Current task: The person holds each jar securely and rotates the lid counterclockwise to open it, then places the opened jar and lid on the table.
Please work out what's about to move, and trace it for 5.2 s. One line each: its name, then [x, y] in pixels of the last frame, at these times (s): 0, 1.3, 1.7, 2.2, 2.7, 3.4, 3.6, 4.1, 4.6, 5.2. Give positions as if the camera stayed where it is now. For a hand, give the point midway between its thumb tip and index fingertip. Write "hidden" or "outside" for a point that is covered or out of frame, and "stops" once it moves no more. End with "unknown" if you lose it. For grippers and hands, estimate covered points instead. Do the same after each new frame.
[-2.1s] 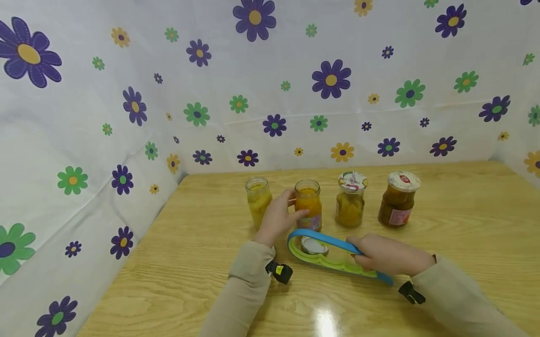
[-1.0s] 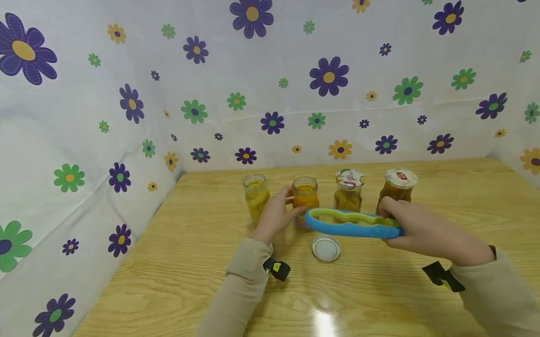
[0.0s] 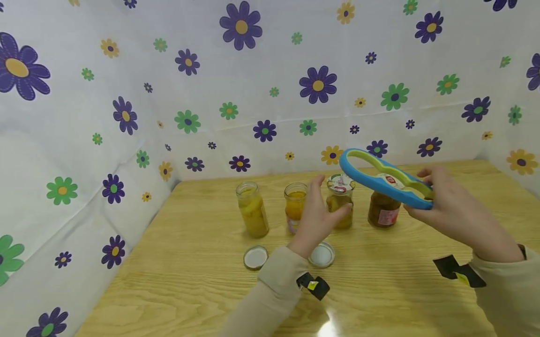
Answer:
blue and green jar opener: [386, 179] [378, 186] [364, 197] [359, 203] [351, 208] [340, 215] [339, 215] [338, 216] [337, 217] [345, 223]
wide glass jar of yellow fruit: [341, 206] [336, 236] [329, 240] [328, 240] [321, 236] [317, 240] [316, 240] [316, 242] [316, 243] [324, 256]
white lid with colorful fruit print: [341, 183] [335, 212] [327, 218] [327, 220] [321, 207] [314, 206] [313, 206] [314, 207] [314, 208] [322, 217]
left hand: [323, 186] [326, 214] [318, 222] [325, 224] [319, 211] [316, 209] [314, 208] [315, 210] [315, 212] [322, 223]
right hand: [394, 191] [389, 193] [373, 202] [369, 206] [361, 209] [349, 216] [351, 220] [357, 225] [358, 227] [361, 224]

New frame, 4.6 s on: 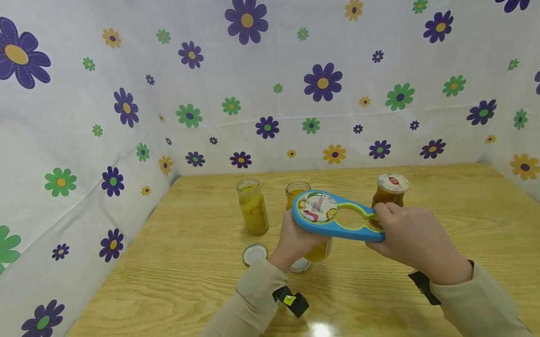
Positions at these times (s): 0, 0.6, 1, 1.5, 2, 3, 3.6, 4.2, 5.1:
blue and green jar opener: [340, 217] [348, 223] [360, 215] [363, 212] [362, 218] [385, 246] [386, 257] [377, 258] [448, 181]
wide glass jar of yellow fruit: [318, 242] [323, 257] [329, 247] [337, 246] [335, 248] [347, 217] [353, 207] [352, 208] [364, 202]
white lid with colorful fruit print: [316, 207] [324, 217] [336, 204] [341, 199] [339, 206] hidden [354, 246] [371, 250] [371, 250]
left hand: [318, 211] [324, 222] [333, 222] [337, 231] [337, 223] [335, 206] [338, 197] [336, 198] [358, 176]
right hand: [360, 227] [364, 224] [372, 220] [376, 227] [369, 226] [401, 256] [384, 258] [391, 254] [456, 204]

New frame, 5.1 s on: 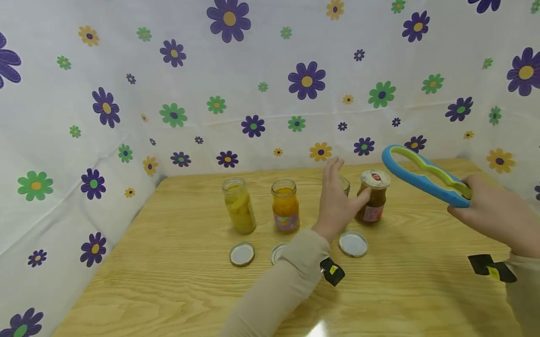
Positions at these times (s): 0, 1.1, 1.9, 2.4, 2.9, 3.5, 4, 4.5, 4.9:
blue and green jar opener: [426, 176] [445, 166] [415, 176] [359, 210] [349, 226] [346, 229] [339, 232] [342, 236] [349, 241]
brown-filled jar with pink label: [371, 201] [394, 213] [355, 273] [328, 254] [328, 255] [320, 254] [315, 257] [316, 263] [323, 271]
cream lid with red logo: [375, 179] [396, 190] [357, 247] [329, 231] [328, 227] [322, 223] [314, 225] [316, 231] [324, 238]
left hand: [342, 173] [381, 192] [347, 248] [323, 232] [325, 233] [319, 227] [313, 229] [319, 235] [324, 241]
right hand: [434, 198] [449, 190] [423, 199] [378, 219] [368, 227] [363, 230] [359, 233] [371, 237] [377, 236]

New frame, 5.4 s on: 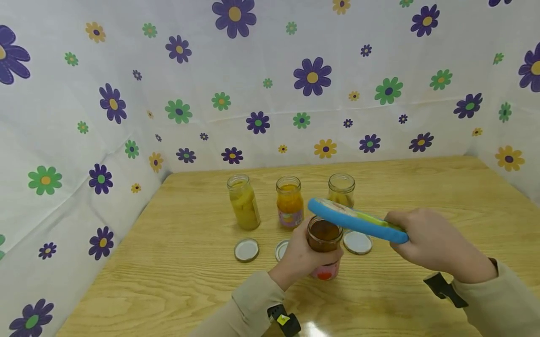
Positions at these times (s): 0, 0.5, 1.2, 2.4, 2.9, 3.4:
blue and green jar opener: [358, 221] [353, 225] [353, 227] [376, 232] [426, 249] [476, 265]
brown-filled jar with pink label: [325, 249] [327, 251] [328, 251] [338, 257] [395, 248] [402, 209]
cream lid with red logo: [334, 208] hidden hidden hidden hidden [435, 251]
left hand: [325, 230] [328, 234] [328, 235] [325, 246] [382, 237] [389, 200]
right hand: [376, 232] [375, 238] [376, 240] [396, 247] unknown

